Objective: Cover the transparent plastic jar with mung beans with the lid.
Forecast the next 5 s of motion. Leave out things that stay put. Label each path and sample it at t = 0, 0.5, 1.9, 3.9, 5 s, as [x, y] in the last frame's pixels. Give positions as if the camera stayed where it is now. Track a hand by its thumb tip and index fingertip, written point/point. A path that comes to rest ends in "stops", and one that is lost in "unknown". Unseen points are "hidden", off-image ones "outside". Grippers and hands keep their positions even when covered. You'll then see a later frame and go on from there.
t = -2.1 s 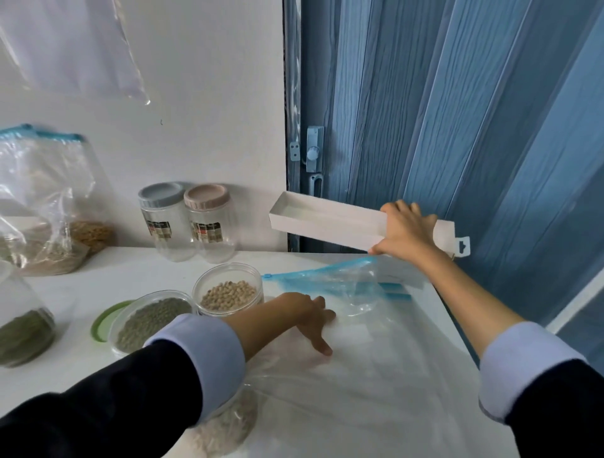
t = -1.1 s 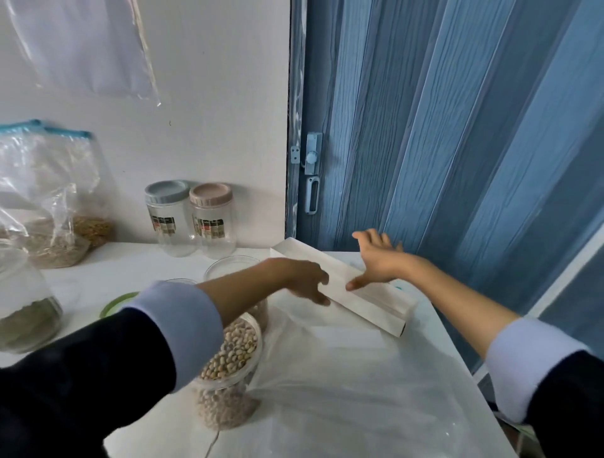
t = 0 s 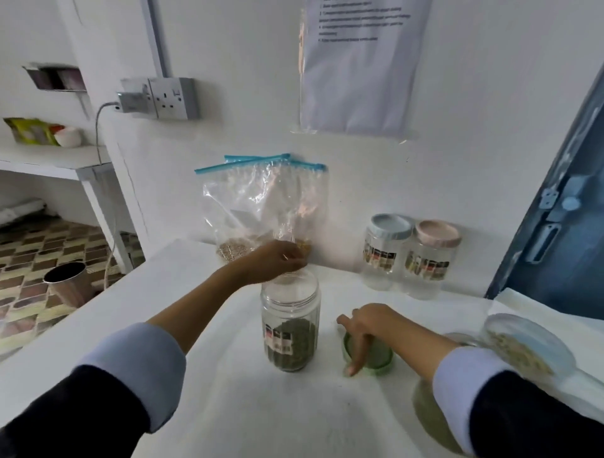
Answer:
green jar lid: [369, 350] [349, 245] [292, 295] [409, 272] [463, 283]
clear labelled jar with mung beans: [290, 323] [292, 325] [294, 339] [410, 325] [448, 316]
pink jar lid: [438, 232] [438, 232] [438, 232] [438, 232] [427, 241]
clear labelled plastic jar: [428, 267] [428, 267] [428, 267] [428, 267] [417, 275]
left hand: [304, 262]/[302, 265] [286, 240]/[308, 278] [282, 265]/[299, 276] [393, 274]/[391, 274] [331, 268]/[344, 269]
right hand: [348, 368]/[339, 314] [340, 235]/[374, 234] [295, 324]/[314, 307] [385, 270]/[389, 257] [434, 252]/[431, 244]

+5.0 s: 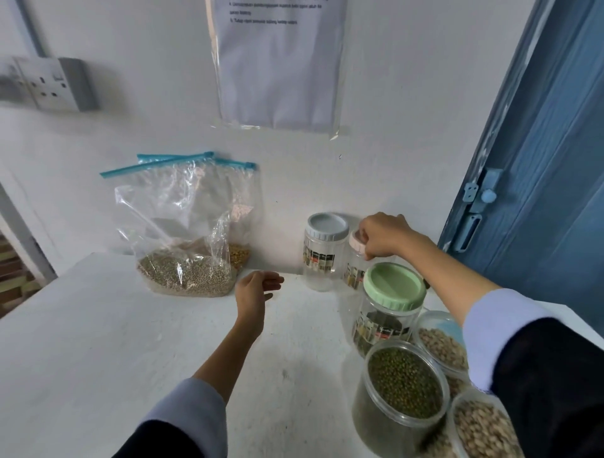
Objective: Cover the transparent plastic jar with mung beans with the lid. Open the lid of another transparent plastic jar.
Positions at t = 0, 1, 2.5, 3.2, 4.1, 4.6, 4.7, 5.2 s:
pink jar lid: [363, 241] [180, 290] [192, 299] [272, 290] [290, 344] stops
clear labelled plastic jar: [357, 274] [216, 338] [228, 340] [225, 332] [231, 325] stops
left hand: [265, 278]/[280, 278] [215, 315]/[194, 293] [239, 337]/[206, 282] [239, 346]/[206, 292] [178, 320]/[166, 277] [120, 213]/[124, 212] [130, 204]/[133, 203] [186, 163]/[192, 143]
right hand: [370, 253]/[367, 244] [147, 303]/[175, 267] [172, 311]/[169, 289] [279, 278]/[276, 270] [286, 268]/[294, 257] [220, 172]/[224, 168] [220, 170]/[225, 166] [201, 157]/[207, 155]

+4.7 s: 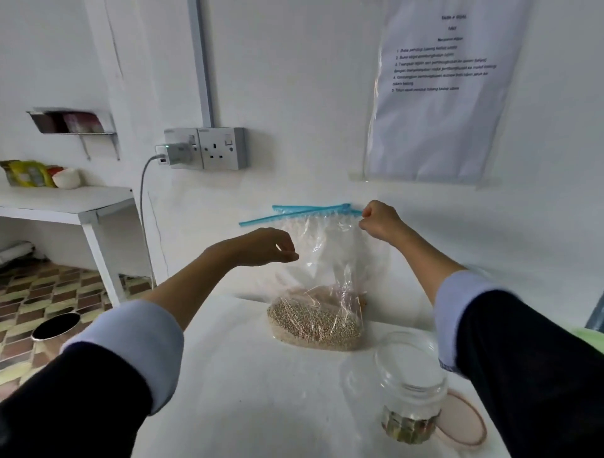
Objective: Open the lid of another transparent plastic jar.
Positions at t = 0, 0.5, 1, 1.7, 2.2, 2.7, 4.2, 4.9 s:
zip bag of rice grains: [311, 279] [307, 280] [309, 280] [314, 280] [310, 288] [309, 294] [316, 277] [324, 280]
left hand: [298, 256]/[293, 254] [332, 215]/[334, 197] [327, 211]/[323, 214] [255, 211]/[229, 199] [309, 233]/[309, 240] [293, 242]/[294, 253] [258, 280]/[263, 290] [263, 316]/[267, 327]
right hand: [365, 222]/[365, 218] [342, 210]/[344, 207] [343, 216]/[344, 221] [375, 220]/[377, 224] [319, 213]/[318, 250] [316, 238]/[322, 252] [283, 197]/[293, 205] [296, 195]/[299, 206]

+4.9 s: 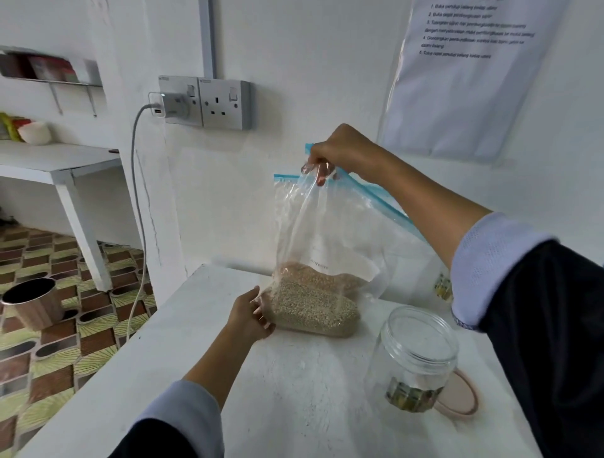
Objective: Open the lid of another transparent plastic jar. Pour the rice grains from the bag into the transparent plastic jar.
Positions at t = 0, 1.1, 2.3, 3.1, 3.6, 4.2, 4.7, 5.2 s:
zip bag of rice grains: [330, 253] [329, 220] [345, 204] [352, 221] [352, 217] [349, 218] [357, 205] [363, 211]
left hand: [263, 287]/[267, 298] [214, 200]/[230, 195] [206, 154]/[227, 156] [201, 100]/[225, 120] [191, 67]/[219, 92] [188, 42]/[220, 71] [195, 10]/[221, 43] [192, 1]/[225, 37]
right hand: [312, 159]/[313, 171] [380, 102]/[379, 117] [448, 66]/[439, 79] [509, 163]/[486, 175] [500, 149]/[490, 164] [495, 158]/[483, 173] [510, 158]/[497, 170] [511, 168]/[497, 178]

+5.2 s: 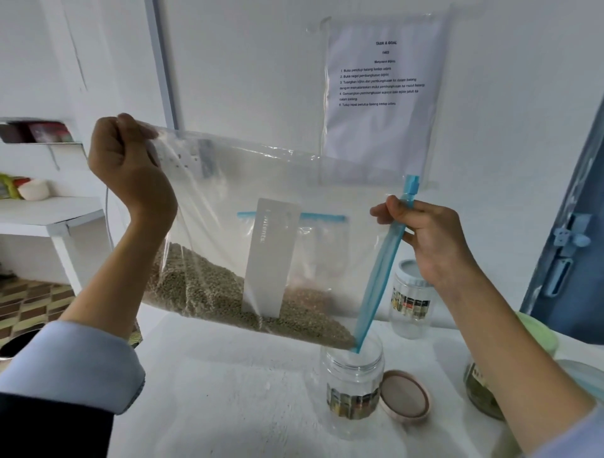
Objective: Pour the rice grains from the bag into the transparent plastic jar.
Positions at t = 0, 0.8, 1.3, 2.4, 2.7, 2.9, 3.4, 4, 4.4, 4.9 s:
zip bag of rice grains: [269, 244] [251, 244] [246, 246] stops
left hand: [119, 113]/[143, 135] [91, 116]/[112, 134] [84, 125]/[102, 143] [76, 118]/[98, 136] [77, 116]/[99, 132] [73, 116]/[96, 132] [71, 118]/[87, 137] [72, 121]/[92, 140] stops
right hand: [388, 198]/[378, 207] [371, 181]/[358, 197] [366, 182]/[353, 199] [367, 181]/[356, 195] [362, 179]/[351, 195] [365, 175]/[352, 192] [361, 176]/[350, 193] [359, 178]/[349, 194] [358, 179]/[347, 195] [366, 179]/[354, 196]

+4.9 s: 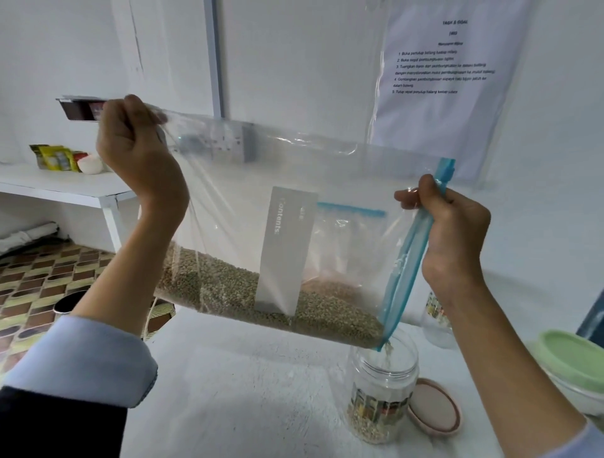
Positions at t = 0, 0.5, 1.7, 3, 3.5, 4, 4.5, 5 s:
zip bag of rice grains: [285, 234] [282, 237] [282, 238] [278, 244] stops
left hand: [133, 97]/[151, 114] [127, 97]/[147, 116] [125, 97]/[149, 119] [115, 112]/[140, 133] [117, 108]/[143, 130] [119, 114]/[141, 134] [120, 106]/[144, 126] [118, 105]/[137, 127]
right hand: [422, 174]/[407, 191] [413, 174]/[400, 189] [406, 172]/[395, 192] [404, 176]/[389, 190] [405, 173]/[390, 191] [407, 179]/[393, 195] [409, 176]/[397, 190] [399, 171]/[386, 187]

